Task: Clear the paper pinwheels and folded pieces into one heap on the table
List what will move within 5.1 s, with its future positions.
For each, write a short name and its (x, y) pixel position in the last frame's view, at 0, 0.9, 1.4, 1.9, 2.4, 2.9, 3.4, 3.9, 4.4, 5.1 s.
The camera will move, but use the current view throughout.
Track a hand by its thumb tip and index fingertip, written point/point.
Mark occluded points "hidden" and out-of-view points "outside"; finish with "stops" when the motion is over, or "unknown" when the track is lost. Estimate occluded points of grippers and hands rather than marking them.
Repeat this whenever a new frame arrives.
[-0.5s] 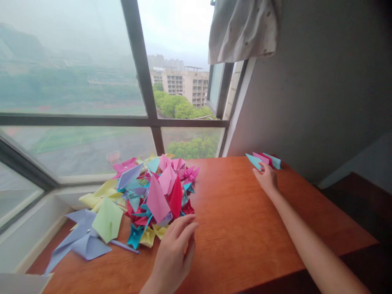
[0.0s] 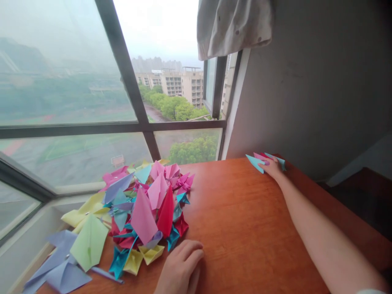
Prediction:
teal paper airplane: (255, 163) (158, 236) (97, 226) (92, 249) stops
pink paper airplane: (262, 158) (140, 220) (105, 201) (97, 226) stops
red paper airplane: (267, 158) (169, 210) (154, 226) (166, 224) (94, 163) (121, 184) (127, 191) (113, 201) stops
light blue paper airplane: (277, 161) (277, 161) (277, 161) (277, 161) (276, 162) (279, 163) (247, 172) (139, 180) (153, 182) (153, 182)
left hand: (197, 262)/(209, 259) (168, 243)/(168, 228) (104, 211)/(88, 197) (157, 234)/(162, 229) (103, 170)/(102, 168) (115, 188)/(115, 187) (106, 205)/(124, 193) (121, 247)/(136, 235) (135, 245)/(135, 227) (159, 230)/(159, 214)
right hand: (261, 164)/(262, 160) (171, 270)/(159, 254) (222, 230)/(215, 221) (270, 209)/(267, 202) (283, 170)/(285, 172) (278, 166)/(283, 172) (262, 179)/(259, 175) (155, 187)/(143, 183) (191, 200)/(184, 192) (193, 222)/(188, 207)

